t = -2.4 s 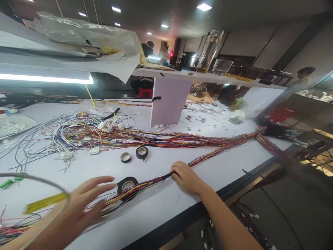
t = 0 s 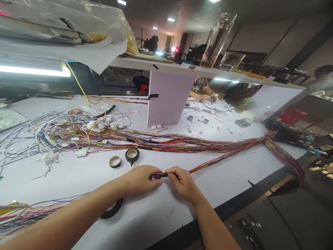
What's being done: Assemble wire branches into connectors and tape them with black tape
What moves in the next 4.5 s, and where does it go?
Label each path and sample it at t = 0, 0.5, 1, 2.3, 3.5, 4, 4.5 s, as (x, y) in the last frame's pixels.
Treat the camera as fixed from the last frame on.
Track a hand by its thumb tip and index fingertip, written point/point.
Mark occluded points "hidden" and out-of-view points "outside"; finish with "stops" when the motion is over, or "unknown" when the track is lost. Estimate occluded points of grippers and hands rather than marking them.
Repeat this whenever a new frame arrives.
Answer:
multicolored wire branch bundle: (162, 175) (160, 176) (161, 183) (160, 187) (158, 180) (165, 193) (159, 182)
left hand: (159, 175)/(160, 173) (157, 175)/(151, 186) (149, 188)/(155, 182) (148, 190)/(149, 191) (144, 191)/(150, 184) (189, 181)/(184, 192) (184, 173)/(179, 180)
right hand: (169, 175)/(164, 174) (158, 188)/(159, 189) (162, 161)/(162, 163) (152, 145)/(151, 134) (172, 174)/(173, 183) (168, 192)/(166, 196) (131, 238)/(126, 249)

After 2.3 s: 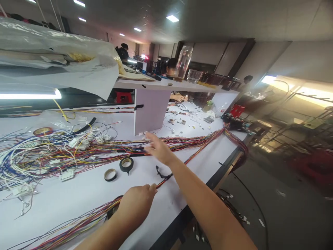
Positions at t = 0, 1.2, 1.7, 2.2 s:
multicolored wire branch bundle: (160, 184) (158, 179) (166, 188) (158, 181)
left hand: (152, 190)/(152, 191) (147, 192)/(150, 186) (183, 172)/(180, 182) (177, 167)/(174, 175)
right hand: (148, 150)/(145, 140) (168, 171)/(170, 178) (168, 186)/(167, 190) (148, 231)/(145, 243)

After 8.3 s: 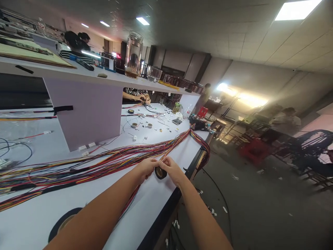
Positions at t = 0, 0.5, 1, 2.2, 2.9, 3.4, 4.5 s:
multicolored wire branch bundle: (159, 161) (160, 163) (150, 181) hidden hidden hidden hidden
medium black tape roll: (161, 172) (162, 175) hidden outside stops
left hand: (161, 161)/(159, 165) (159, 162)/(156, 170) (147, 181)/(143, 189) unknown
right hand: (161, 163)/(164, 163) (156, 166)/(158, 167) (138, 230)/(129, 229) outside unknown

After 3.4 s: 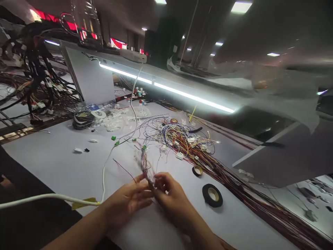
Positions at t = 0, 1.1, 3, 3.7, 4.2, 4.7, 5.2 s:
multicolored wire branch bundle: (151, 184) (145, 190) (159, 201) (142, 202) (164, 217) (148, 216) (147, 221)
white connector with red wire: hidden hidden hidden (137, 186) (181, 158) (143, 190) (146, 184)
left hand: (147, 185)/(149, 179) (125, 161)/(126, 165) unknown
right hand: (161, 181)/(162, 176) (162, 177)/(162, 170) (165, 196)/(163, 197) (157, 197)/(151, 194) (181, 175)/(179, 177) (156, 205)/(158, 203) (155, 212)/(156, 210)

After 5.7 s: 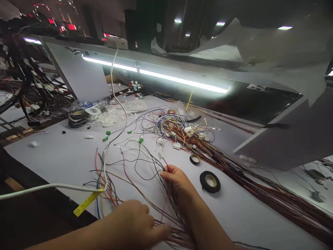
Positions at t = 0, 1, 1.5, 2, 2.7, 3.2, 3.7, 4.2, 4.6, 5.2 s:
multicolored wire branch bundle: (164, 205) (150, 203) (139, 198) (147, 203) (147, 201) (143, 202) (145, 200) (144, 202) (143, 202) (132, 200)
white connector with red wire: (160, 156) (162, 153) (147, 168) (146, 166) (142, 165) (140, 165) (140, 168) (142, 171) (144, 173) (138, 171)
left hand: (146, 230)/(158, 227) (143, 172)/(146, 161) (144, 157)/(148, 162) (143, 169)/(146, 157) (142, 166)/(142, 160) (142, 166)/(140, 160) (141, 170)/(140, 163) (143, 172)/(140, 167) (145, 174)/(143, 169) (135, 177)/(136, 176)
right hand: (159, 175)/(164, 175) (160, 170)/(160, 173) (155, 180)/(149, 179) (158, 164)/(155, 162) (158, 170)/(158, 173) (156, 170)/(154, 175) (156, 173)/(156, 187) (157, 173)/(158, 189) (152, 171)/(152, 184) (136, 191)/(135, 174)

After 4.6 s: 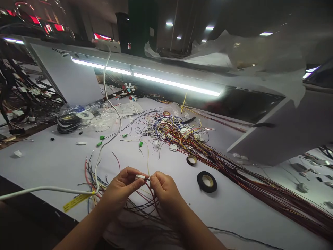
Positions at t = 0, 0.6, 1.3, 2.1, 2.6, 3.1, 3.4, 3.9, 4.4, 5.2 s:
multicolored wire branch bundle: (142, 208) (130, 208) (148, 211) (148, 201) (149, 207) (146, 215) (152, 214) (150, 215) (150, 226) (133, 211)
white connector with red wire: (141, 178) (135, 177) (128, 175) (136, 172) (140, 171) hidden hidden hidden (164, 172) (136, 172)
left hand: (143, 180)/(141, 174) (132, 183)/(134, 182) (156, 178)/(155, 186) (140, 167)/(144, 166) (144, 174)/(146, 160) (143, 177)/(145, 160) (139, 174)/(144, 164) (130, 183)/(130, 183) (147, 207)/(167, 172) (141, 171)/(140, 178)
right hand: (150, 176)/(151, 189) (134, 198)/(132, 180) (160, 193)/(159, 184) (149, 183)/(158, 183) (153, 169)/(160, 178) (158, 179)/(155, 178) (196, 161)/(195, 161) (148, 134)/(152, 129) (166, 198)/(160, 191) (145, 202)/(140, 191)

